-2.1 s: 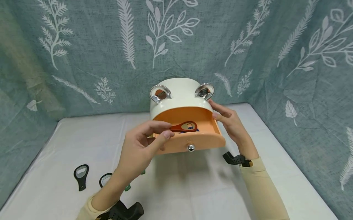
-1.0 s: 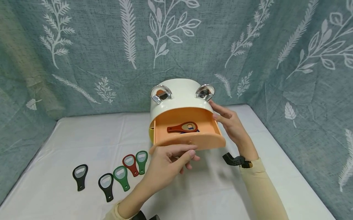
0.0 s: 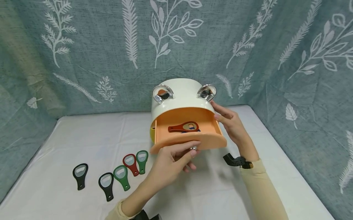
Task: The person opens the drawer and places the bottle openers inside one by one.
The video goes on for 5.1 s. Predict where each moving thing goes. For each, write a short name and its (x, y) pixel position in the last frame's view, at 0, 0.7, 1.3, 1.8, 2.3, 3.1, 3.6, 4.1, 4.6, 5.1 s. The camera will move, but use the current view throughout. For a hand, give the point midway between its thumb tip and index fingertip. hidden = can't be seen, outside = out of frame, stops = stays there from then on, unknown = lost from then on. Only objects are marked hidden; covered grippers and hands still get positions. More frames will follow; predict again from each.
orange drawer with silver knob: (189, 136) (189, 137) (187, 127) (185, 122) (184, 116) stops
yellow drawer with silver knob: (152, 135) (152, 135) (152, 135) (152, 135) (152, 135) (152, 135) (186, 133) stops
left hand: (191, 146) (191, 145) (188, 134) (186, 128) (183, 121) (178, 136) (177, 135) (178, 135) stops

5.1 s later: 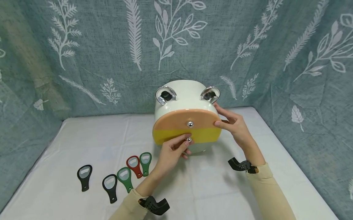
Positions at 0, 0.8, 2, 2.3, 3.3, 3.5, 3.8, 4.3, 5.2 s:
yellow drawer with silver knob: (189, 135) (189, 135) (189, 135) (189, 136) (189, 141) (189, 143) (190, 146) (192, 151) (192, 152)
left hand: (183, 138) (184, 138) (184, 137) (185, 138) (186, 143) (186, 147) (187, 152) (189, 157) (123, 172)

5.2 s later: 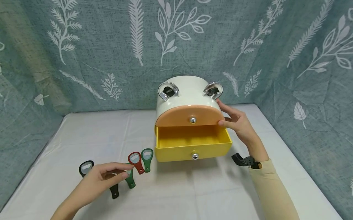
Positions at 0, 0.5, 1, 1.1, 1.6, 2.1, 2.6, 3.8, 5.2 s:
black bottle opener: (86, 169) (86, 169) (86, 169) (86, 169) (88, 172) (92, 174) (92, 174) (91, 176) (94, 174)
left hand: (125, 169) (88, 160) (81, 163) (81, 163) (82, 166) (89, 167) (93, 167) (93, 167) (96, 167)

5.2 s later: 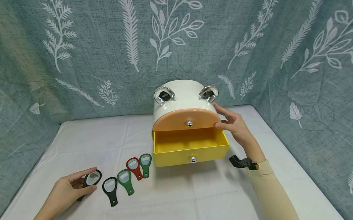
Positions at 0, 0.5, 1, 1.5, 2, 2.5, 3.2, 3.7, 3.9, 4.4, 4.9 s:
black bottle opener: (90, 182) (89, 179) (89, 178) (92, 173) (100, 167) (119, 161) (151, 148) (157, 141) (159, 138) (169, 139) (173, 139)
left hand: (94, 174) (93, 174) (93, 171) (93, 166) (102, 161) (121, 156) (152, 145) (158, 139) (160, 137) (170, 139) (174, 140)

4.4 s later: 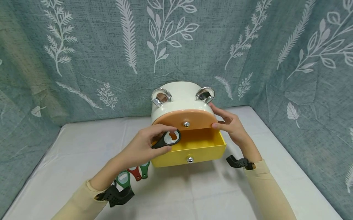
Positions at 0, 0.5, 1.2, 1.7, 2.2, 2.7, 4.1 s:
black bottle opener: (168, 139) (171, 140) (178, 138) (188, 146) stops
left hand: (168, 139) (172, 140) (178, 138) (167, 133) (126, 147) (108, 163) (109, 182)

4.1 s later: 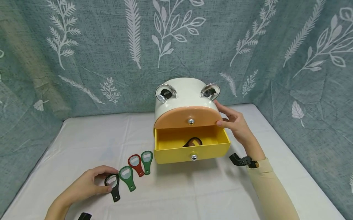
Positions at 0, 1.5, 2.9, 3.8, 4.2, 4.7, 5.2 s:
black bottle opener: (113, 186) (114, 183) (124, 156) (170, 135) (175, 138) (169, 148) (169, 148)
left hand: (112, 177) (112, 180) (120, 153) (165, 132) (169, 133) (154, 131) (127, 148)

